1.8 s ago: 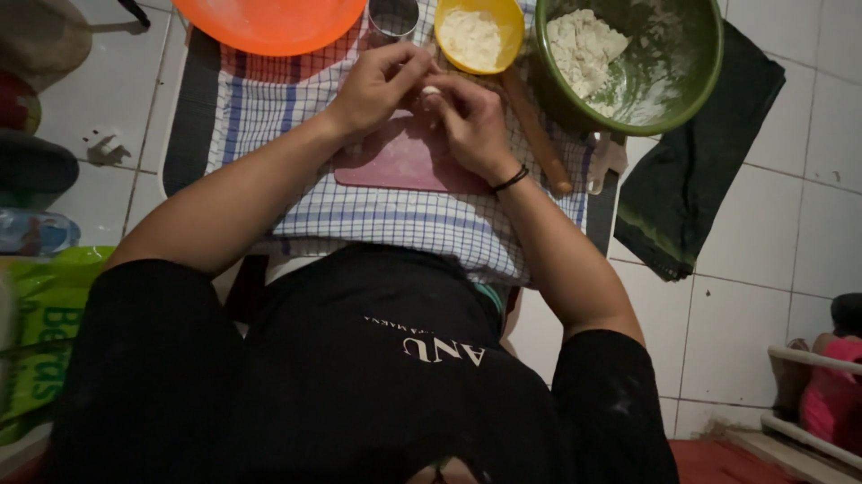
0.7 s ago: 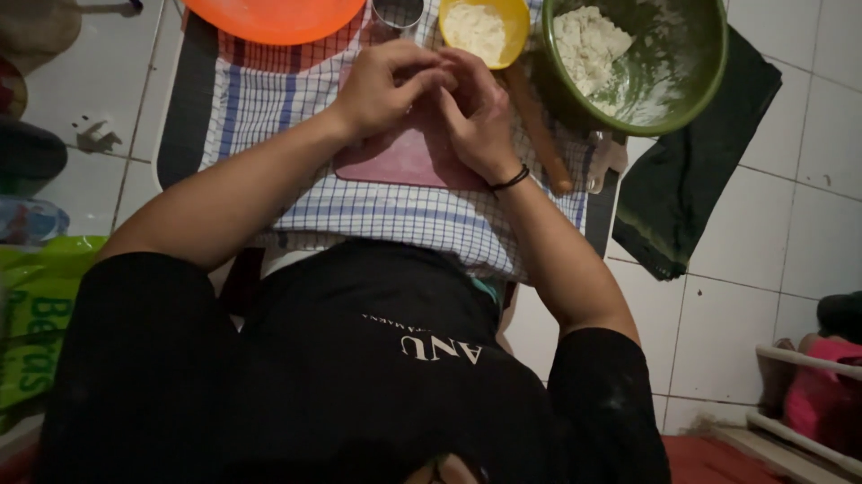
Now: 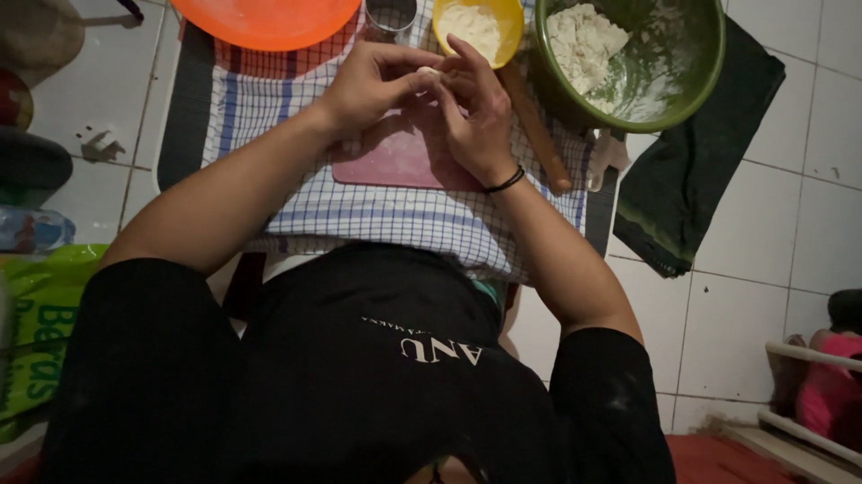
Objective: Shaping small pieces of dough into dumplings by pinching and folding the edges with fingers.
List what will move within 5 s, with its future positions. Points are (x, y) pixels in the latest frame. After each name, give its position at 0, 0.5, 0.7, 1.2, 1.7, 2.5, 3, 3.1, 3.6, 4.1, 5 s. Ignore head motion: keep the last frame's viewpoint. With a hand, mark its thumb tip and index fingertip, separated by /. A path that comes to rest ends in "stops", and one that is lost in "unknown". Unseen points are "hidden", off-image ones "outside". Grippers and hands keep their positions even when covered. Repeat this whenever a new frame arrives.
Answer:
left hand: (431, 83)/(446, 64) (431, 86)/(434, 77) (431, 78)/(432, 77) (428, 74)/(429, 75) (426, 76)/(427, 80) (428, 84)/(429, 87) (426, 74)/(439, 59) (426, 79)/(439, 59) (425, 73)/(438, 62) (430, 81)/(433, 71) (429, 80)/(435, 72)
right hand: (429, 87)/(448, 39) (433, 92)/(445, 48) (428, 90)/(443, 48) (437, 85)/(435, 96) (432, 88)/(433, 101) (422, 103)/(419, 112) (426, 96)/(424, 109) (425, 99)/(422, 110) (416, 109)/(417, 106) (427, 100)/(429, 112) (431, 94)/(429, 106)

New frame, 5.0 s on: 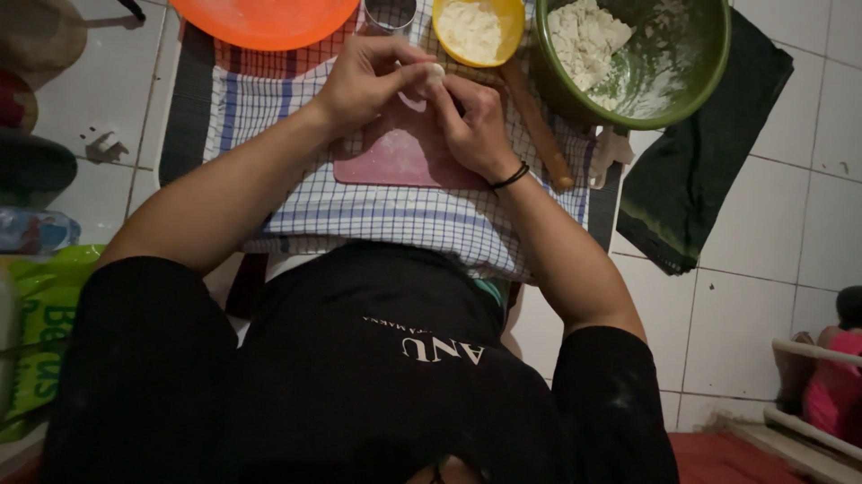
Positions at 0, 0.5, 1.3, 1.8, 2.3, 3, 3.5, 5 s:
left hand: (429, 76)/(436, 68) (431, 77)/(436, 72) (428, 77)/(428, 76) (431, 82)/(440, 69) (428, 71)/(435, 67) (426, 75)/(433, 63) (427, 72)/(425, 75) (439, 67)/(448, 41)
right hand: (432, 90)/(430, 102) (426, 95)/(423, 99) (433, 88)/(429, 86) (430, 95)/(423, 85) (428, 92)/(422, 79) (420, 98)/(418, 94) (427, 90)/(422, 91) (431, 75)/(430, 86)

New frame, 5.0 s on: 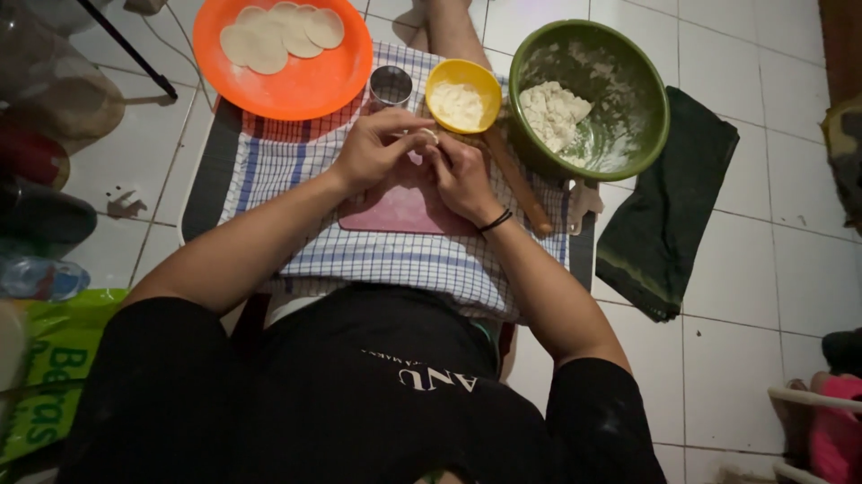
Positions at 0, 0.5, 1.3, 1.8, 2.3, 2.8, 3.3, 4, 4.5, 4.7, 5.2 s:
left hand: (430, 141)/(437, 121) (429, 135)/(434, 126) (424, 131)/(425, 137) (427, 141)/(433, 130) (418, 121)/(425, 124) (428, 139)/(429, 137) (425, 124)/(428, 123) (421, 120)/(428, 122) (426, 131)/(431, 126) (423, 126)/(426, 123) (427, 135)/(433, 128)

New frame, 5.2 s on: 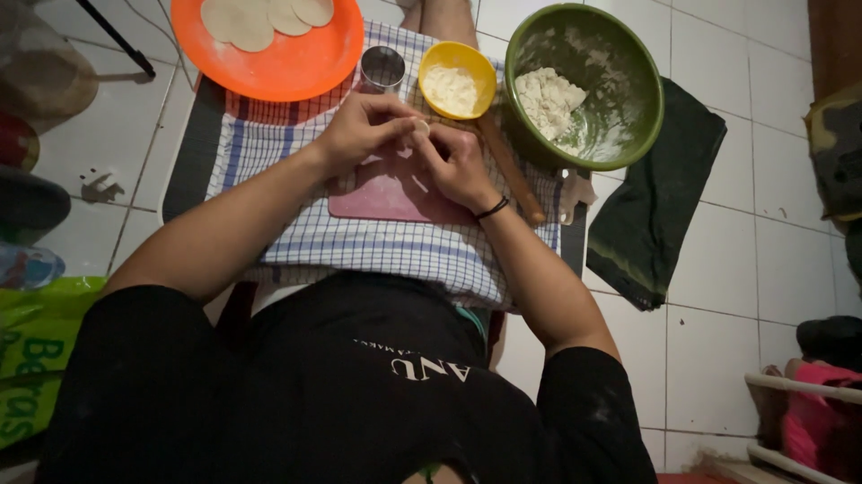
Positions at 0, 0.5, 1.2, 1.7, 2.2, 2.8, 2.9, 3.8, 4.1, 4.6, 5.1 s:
left hand: (418, 121)/(425, 115) (420, 111)/(421, 116) (418, 113)/(419, 109) (412, 116)/(415, 114) (408, 116)/(411, 111) (422, 125)/(425, 124) (423, 127)/(426, 126) (422, 136)/(418, 127) (418, 125)/(418, 128) (410, 111)/(417, 120) (412, 128)/(409, 128)
right hand: (411, 135)/(416, 155) (407, 135)/(413, 154) (400, 150)/(413, 159) (411, 140)/(409, 145) (422, 136)/(412, 144) (411, 139)/(429, 174) (412, 138)/(431, 172) (404, 149)/(418, 162) (413, 144)/(405, 146) (415, 137)/(410, 145) (418, 139)/(413, 154)

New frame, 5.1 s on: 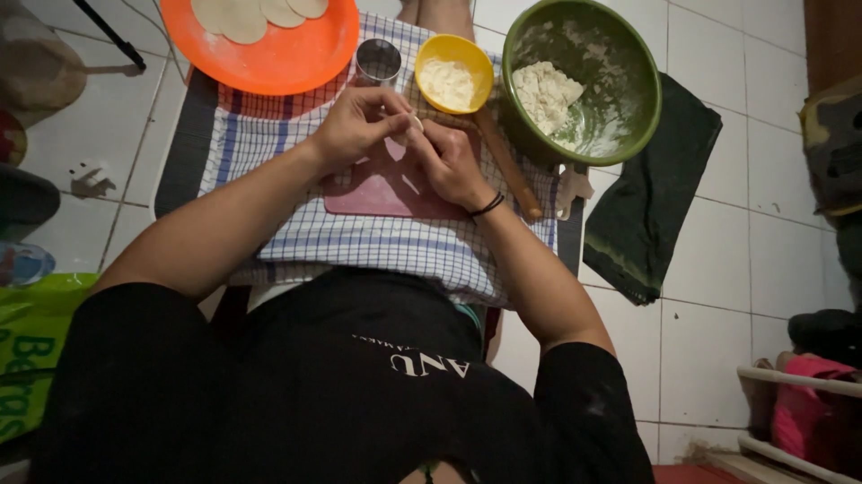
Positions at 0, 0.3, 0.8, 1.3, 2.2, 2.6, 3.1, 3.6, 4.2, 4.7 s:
right hand: (414, 135)/(409, 151) (417, 136)/(412, 150) (412, 133)/(410, 145) (402, 148)/(402, 148) (414, 140)/(412, 143) (410, 141)/(404, 140) (407, 144)/(400, 141) (406, 144)/(403, 143) (410, 139)/(415, 151) (415, 133)/(410, 143)

